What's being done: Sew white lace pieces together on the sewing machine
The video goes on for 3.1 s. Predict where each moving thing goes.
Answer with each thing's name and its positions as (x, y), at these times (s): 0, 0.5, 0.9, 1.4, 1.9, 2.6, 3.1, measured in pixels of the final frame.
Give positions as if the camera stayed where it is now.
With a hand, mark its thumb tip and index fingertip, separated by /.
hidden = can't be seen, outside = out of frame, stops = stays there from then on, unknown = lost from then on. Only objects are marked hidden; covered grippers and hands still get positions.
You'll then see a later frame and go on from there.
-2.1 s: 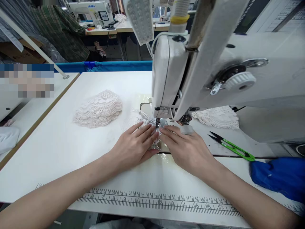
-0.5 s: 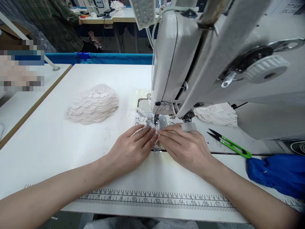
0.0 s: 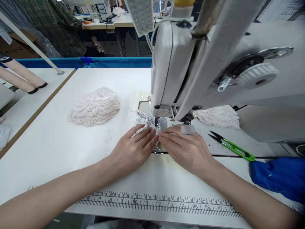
white lace piece: (147, 123) (147, 120) (146, 121) (145, 118) (144, 118) (136, 110) (139, 144)
left hand: (153, 144)/(160, 137) (153, 138)/(159, 132) (154, 144)/(159, 137) (154, 140)/(158, 132) (153, 142)/(155, 134) (151, 133)/(153, 124) (132, 137)/(131, 144)
right hand: (166, 138)/(161, 139) (169, 135)/(161, 135) (170, 136)/(160, 135) (173, 135)/(160, 131) (172, 134)/(159, 132) (169, 133)/(160, 130) (147, 159)/(138, 133)

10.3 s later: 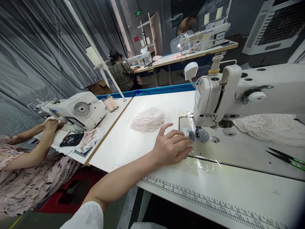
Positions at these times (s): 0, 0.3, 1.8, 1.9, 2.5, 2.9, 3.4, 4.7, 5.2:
white lace piece: hidden hidden (248, 131) (249, 132) (254, 132) (206, 163) (195, 175) (193, 165) (190, 168)
left hand: (191, 144)/(191, 143) (191, 148)/(196, 147) (194, 152)/(200, 153) (194, 152)/(200, 153) (194, 152)/(200, 153) (199, 157)/(204, 146) (202, 158)/(195, 161) (192, 146)/(195, 148) (194, 150)/(202, 148)

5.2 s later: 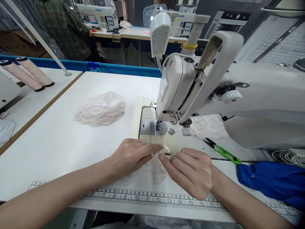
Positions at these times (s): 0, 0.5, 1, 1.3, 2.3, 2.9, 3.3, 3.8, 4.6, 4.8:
white lace piece: (145, 171) (154, 167) (159, 164) (161, 154) (161, 149) (162, 145) (160, 138) (161, 136) (161, 135) (160, 139)
left hand: (152, 149)/(160, 146) (152, 148)/(152, 144) (157, 160)/(157, 152) (157, 149)/(161, 143) (160, 147)/(160, 135) (160, 144)/(160, 133) (156, 151)/(154, 143) (151, 144)/(149, 146) (157, 138)/(147, 147) (155, 146)/(161, 144)
right hand: (165, 159)/(164, 164) (161, 145)/(159, 148) (160, 139)/(156, 137) (175, 134)/(172, 131) (170, 139)/(163, 129) (171, 137)/(164, 127) (171, 145)/(168, 141) (171, 143)/(168, 144) (171, 139)/(163, 136) (170, 147)/(164, 148)

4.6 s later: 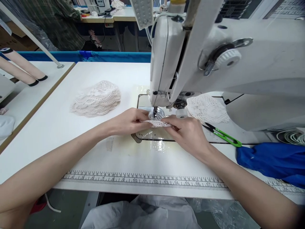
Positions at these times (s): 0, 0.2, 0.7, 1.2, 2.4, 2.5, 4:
white lace piece: (157, 122) (157, 126) (156, 125) (156, 121) (154, 117) (154, 116) (149, 107)
left hand: (152, 124)/(143, 134) (151, 132)/(157, 131) (149, 135)/(157, 131) (149, 128)/(157, 124) (151, 130)/(156, 126) (149, 130)/(156, 126) (150, 127)/(155, 120)
right hand: (168, 125)/(159, 123) (167, 132)/(160, 134) (167, 132)/(159, 135) (166, 125)/(159, 129) (160, 128)/(158, 129) (160, 128)/(158, 128) (160, 124)/(159, 120)

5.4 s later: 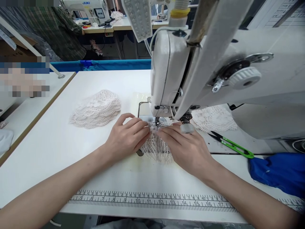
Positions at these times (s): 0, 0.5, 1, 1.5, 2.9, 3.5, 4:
white lace piece: (156, 142) (159, 144) (161, 143) (162, 139) (159, 135) (158, 132) (156, 127)
left hand: (148, 132)/(149, 131) (157, 144)/(160, 132) (161, 146)/(160, 132) (160, 145)/(160, 130) (151, 138)/(156, 131) (151, 141)/(158, 134) (152, 143)/(157, 137)
right hand: (174, 135)/(160, 132) (169, 135)/(162, 124) (169, 133)/(162, 122) (170, 133)/(163, 128) (170, 142)/(160, 140) (167, 140)/(158, 138) (168, 139)/(159, 137)

